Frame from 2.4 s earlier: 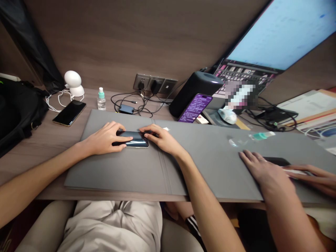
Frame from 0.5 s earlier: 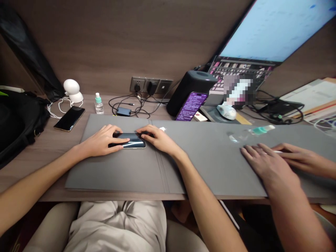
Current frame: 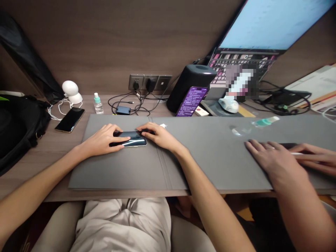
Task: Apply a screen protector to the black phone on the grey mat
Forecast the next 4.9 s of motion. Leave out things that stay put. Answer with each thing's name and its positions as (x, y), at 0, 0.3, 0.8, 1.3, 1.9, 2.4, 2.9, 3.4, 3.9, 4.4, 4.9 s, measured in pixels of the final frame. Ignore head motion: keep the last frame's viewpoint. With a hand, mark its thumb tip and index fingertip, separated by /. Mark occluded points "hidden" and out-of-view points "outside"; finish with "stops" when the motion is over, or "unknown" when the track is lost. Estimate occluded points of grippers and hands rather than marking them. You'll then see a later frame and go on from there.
black phone with silver edge: (129, 139) (128, 139) (127, 139) (127, 139) (126, 140) (127, 141) (124, 141) (118, 143) (118, 141) stops
small white wipe: (163, 125) (163, 125) (163, 125) (163, 125) (163, 125) (163, 125) (163, 125) (163, 125) (163, 125) (153, 126) (135, 129)
left hand: (122, 146)/(129, 140) (122, 146)/(129, 138) (122, 146)/(129, 139) (122, 146)/(128, 138) (123, 148)/(126, 138) (123, 151)/(125, 129) (116, 151)/(123, 126) (110, 150)/(119, 119) (98, 112)/(112, 114) (115, 137)/(120, 129) (115, 145)/(122, 129)
right hand: (143, 133)/(136, 131) (142, 133)/(136, 131) (142, 133)/(136, 131) (142, 133)/(136, 132) (142, 134)/(136, 132) (141, 134)/(136, 132) (133, 135)/(131, 130) (118, 138)/(116, 123) (124, 118)/(118, 110) (153, 127)/(153, 124) (138, 130)/(132, 129)

